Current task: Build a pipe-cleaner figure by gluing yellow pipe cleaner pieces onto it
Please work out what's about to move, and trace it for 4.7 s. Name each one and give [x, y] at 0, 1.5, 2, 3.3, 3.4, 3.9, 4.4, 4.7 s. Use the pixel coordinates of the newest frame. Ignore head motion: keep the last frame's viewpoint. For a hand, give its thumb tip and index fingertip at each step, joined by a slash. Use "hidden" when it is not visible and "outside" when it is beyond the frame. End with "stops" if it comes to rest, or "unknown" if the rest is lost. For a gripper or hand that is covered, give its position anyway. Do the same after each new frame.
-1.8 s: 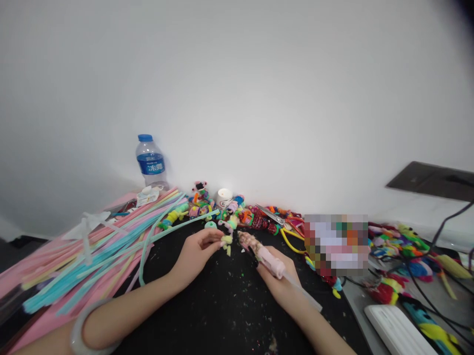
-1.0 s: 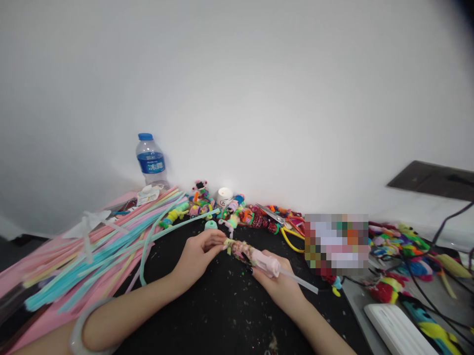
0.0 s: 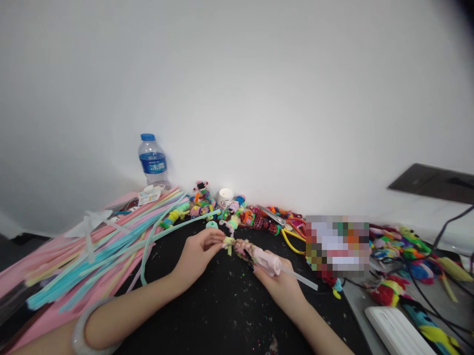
yellow pipe-cleaner figure: [229, 242] [222, 232] [223, 236] [227, 238] [227, 239] [233, 249] [238, 265] [239, 267]
short yellow pipe cleaner piece: [225, 245] [225, 245] [225, 245] [228, 279] [233, 284] [243, 265] stops
left hand: [225, 244]/[225, 238] [221, 234]/[219, 229] [221, 238]/[222, 229] [225, 242]/[225, 233] [225, 244]/[226, 234] [229, 251]/[230, 241] [235, 268]/[238, 258] [237, 271]/[240, 261]
right hand: [256, 266]/[256, 268] [269, 265]/[263, 247] [265, 268]/[256, 250] [240, 283]/[231, 276] [240, 284]/[236, 284] [253, 271]/[245, 268] stops

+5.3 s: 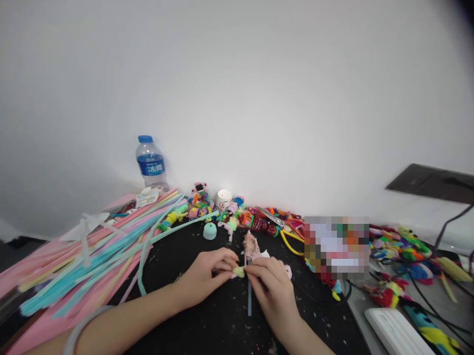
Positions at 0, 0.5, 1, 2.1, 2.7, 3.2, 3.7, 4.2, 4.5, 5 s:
left hand: [235, 275]/[239, 264] [236, 275]/[240, 265] [233, 269]/[236, 260] [235, 270]/[236, 261] [238, 273]/[235, 266] [236, 272]/[236, 266] [237, 272]/[235, 271] [238, 272]/[235, 279] [238, 271]/[235, 278] [237, 273]/[237, 270]

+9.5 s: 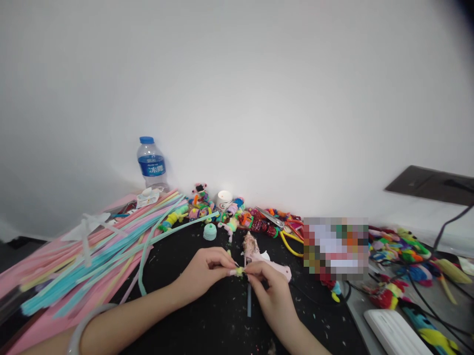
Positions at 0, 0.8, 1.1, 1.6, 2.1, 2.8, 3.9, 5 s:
yellow pipe-cleaner figure: [238, 271] [238, 273] [240, 268] [230, 246] [230, 244] [229, 246] [229, 246] [227, 241]
left hand: [237, 271]/[238, 273] [238, 272]/[239, 273] [238, 274]/[238, 266] [227, 250]/[228, 243] [227, 248]/[227, 243] [225, 248]/[225, 244] [224, 248]/[227, 248] [222, 244]/[223, 242]
right hand: [250, 274]/[244, 276] [249, 276]/[243, 280] [249, 274]/[244, 271] [267, 275]/[259, 247] [266, 271]/[261, 255] [257, 268]/[258, 273] [257, 266]/[255, 266] [265, 263]/[263, 261]

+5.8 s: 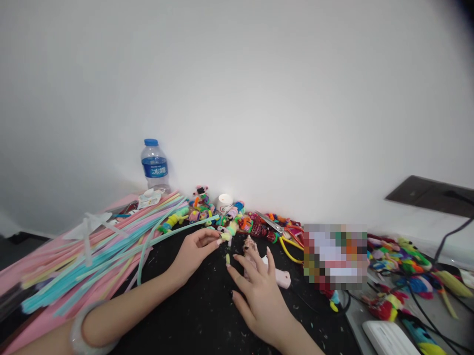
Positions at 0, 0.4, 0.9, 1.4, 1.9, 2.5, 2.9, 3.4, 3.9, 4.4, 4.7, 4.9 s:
yellow pipe-cleaner figure: [226, 237] [227, 238] [226, 241] [228, 247] [233, 263] [236, 272] stops
short yellow pipe cleaner piece: [227, 259] [226, 262] [232, 268] [234, 278] [244, 270] [242, 275] [239, 278] hidden hidden hidden hidden hidden
left hand: [221, 243]/[220, 237] [223, 243]/[221, 240] [224, 245]/[220, 241] [225, 252]/[220, 247] [230, 267]/[228, 258] [233, 277]/[232, 264] [233, 278]/[232, 267] [234, 275]/[231, 263] [237, 276]/[234, 267] [236, 275]/[231, 275] [234, 275]/[234, 275] [235, 279]/[237, 273]
right hand: [238, 291]/[226, 269] [234, 282]/[224, 275] [242, 277]/[228, 267] [244, 280]/[231, 273] [253, 277]/[245, 270] [248, 280]/[243, 269] [248, 279]/[240, 278] [251, 277]/[242, 273] [248, 279]/[244, 269] [247, 280]/[240, 277] [248, 280]/[243, 268] [248, 277]/[241, 271]

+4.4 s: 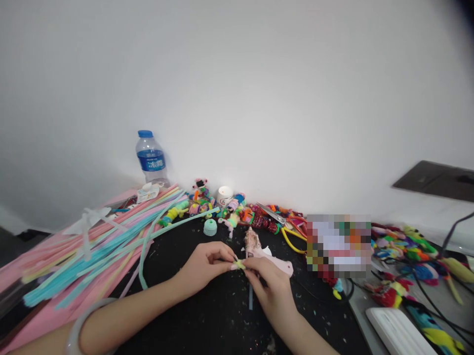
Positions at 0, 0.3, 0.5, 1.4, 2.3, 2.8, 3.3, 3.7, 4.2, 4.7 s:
right hand: [249, 271]/[241, 267] [250, 270]/[245, 259] [250, 268]/[242, 262] [249, 270]/[240, 270] [249, 269]/[243, 260] [249, 270]/[241, 265] [248, 271]/[237, 268] [249, 270]/[239, 270] [248, 273]/[239, 273] [249, 273]/[238, 275]

